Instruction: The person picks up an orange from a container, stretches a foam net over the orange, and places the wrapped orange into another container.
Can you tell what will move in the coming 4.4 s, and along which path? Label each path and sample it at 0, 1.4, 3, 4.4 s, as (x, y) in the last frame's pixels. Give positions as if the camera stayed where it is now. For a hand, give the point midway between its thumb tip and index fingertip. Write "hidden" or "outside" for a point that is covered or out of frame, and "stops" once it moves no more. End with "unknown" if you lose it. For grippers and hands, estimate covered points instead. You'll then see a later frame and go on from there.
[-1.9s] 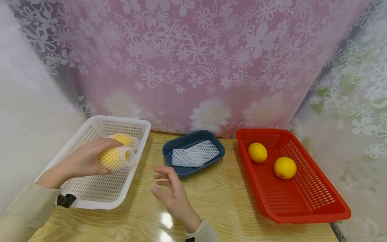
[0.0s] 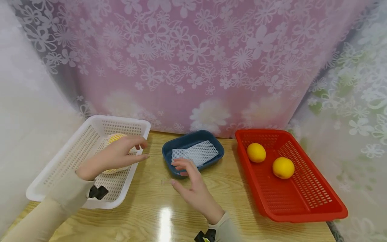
orange: (256, 153) (257, 152) (263, 148) (215, 158)
left hand: (154, 153) (262, 141) (265, 141) (218, 151)
right hand: (176, 172) (272, 143) unknown

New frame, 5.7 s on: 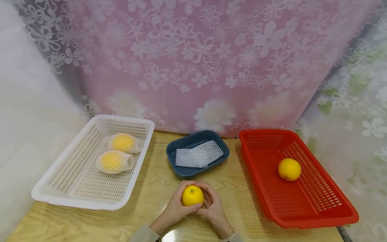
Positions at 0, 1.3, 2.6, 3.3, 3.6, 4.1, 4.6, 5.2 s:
white foam net: (207, 153) (207, 153) (201, 152) (200, 154) (199, 153) (202, 144) (195, 156) (191, 191)
right hand: (199, 195) (208, 188) (204, 151) (208, 148) (210, 143) (216, 133) (211, 146) (203, 177)

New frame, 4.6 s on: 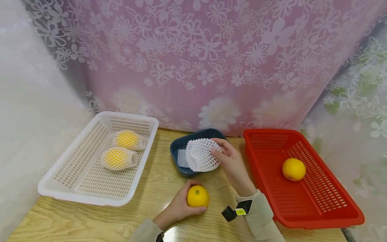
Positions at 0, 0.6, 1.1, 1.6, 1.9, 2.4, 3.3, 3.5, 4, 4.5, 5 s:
white foam net: (203, 155) (199, 190) (197, 198) (199, 200) (206, 198) (204, 199) (208, 209) (206, 211) (204, 206) (199, 196) (199, 193)
left hand: (207, 195) (202, 189) (201, 186) (199, 183) (197, 182) (188, 176) (204, 200) (198, 197) (191, 185) (194, 180) (194, 177)
right hand: (216, 144) (207, 176) (205, 182) (205, 181) (208, 181) (215, 190) (220, 180) (214, 184) (219, 194) (224, 180) (222, 181)

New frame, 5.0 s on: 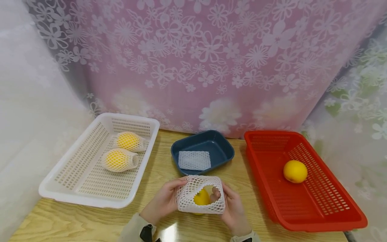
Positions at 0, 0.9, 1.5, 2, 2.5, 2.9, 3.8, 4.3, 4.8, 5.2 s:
left hand: (195, 178) (191, 183) (190, 182) (190, 183) (191, 185) (192, 185) (201, 190) (205, 200) (202, 195) (202, 195)
right hand: (223, 183) (217, 187) (217, 187) (216, 187) (212, 188) (212, 189) (211, 189) (210, 191) (206, 190) (206, 190)

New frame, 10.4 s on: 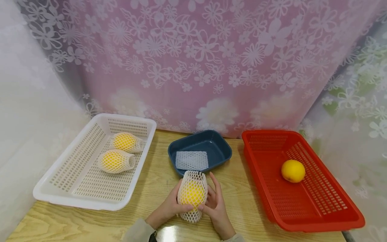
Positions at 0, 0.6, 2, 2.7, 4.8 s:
orange: (193, 195) (187, 204) (170, 212) (161, 195) (101, 186)
white foam net: (193, 196) (187, 205) (171, 213) (161, 195) (100, 186)
left hand: (199, 190) (196, 199) (178, 201) (164, 190) (106, 179)
right hand: (207, 187) (199, 195) (184, 195) (177, 181) (118, 170)

